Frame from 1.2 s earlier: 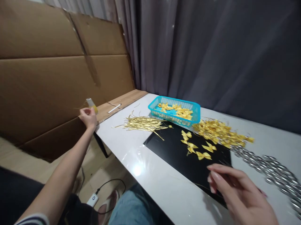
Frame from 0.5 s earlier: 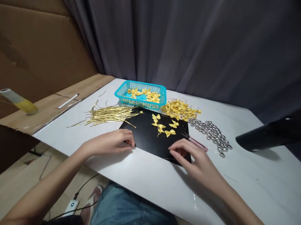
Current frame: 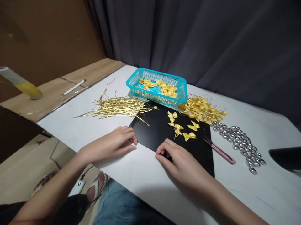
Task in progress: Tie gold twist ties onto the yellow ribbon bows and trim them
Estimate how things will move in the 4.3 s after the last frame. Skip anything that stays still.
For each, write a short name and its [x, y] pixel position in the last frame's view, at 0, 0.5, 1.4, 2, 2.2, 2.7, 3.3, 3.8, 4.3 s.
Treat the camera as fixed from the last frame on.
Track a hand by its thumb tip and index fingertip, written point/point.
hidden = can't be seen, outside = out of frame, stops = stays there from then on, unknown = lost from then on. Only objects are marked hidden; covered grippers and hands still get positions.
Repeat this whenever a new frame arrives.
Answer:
thin gold twist tie: [172, 161] [157, 153] [169, 153] [168, 150] [166, 150] [168, 150] [167, 150] [166, 147] [175, 137]
left hand: [137, 147]/[136, 146] [138, 144]/[138, 147] [166, 146]/[157, 145] [167, 148]/[161, 146] [166, 155]/[164, 143] [166, 149]/[166, 149] [166, 149]/[166, 149] [165, 144]/[164, 147] [168, 127]/[166, 128]
right hand: [159, 154]/[159, 157] [159, 148]/[159, 155] [171, 144]/[170, 151] [169, 141]/[170, 149] [169, 141]/[170, 149] [168, 142]/[170, 149] [166, 143]/[169, 149] [170, 146]/[168, 148] [192, 152]/[186, 148]

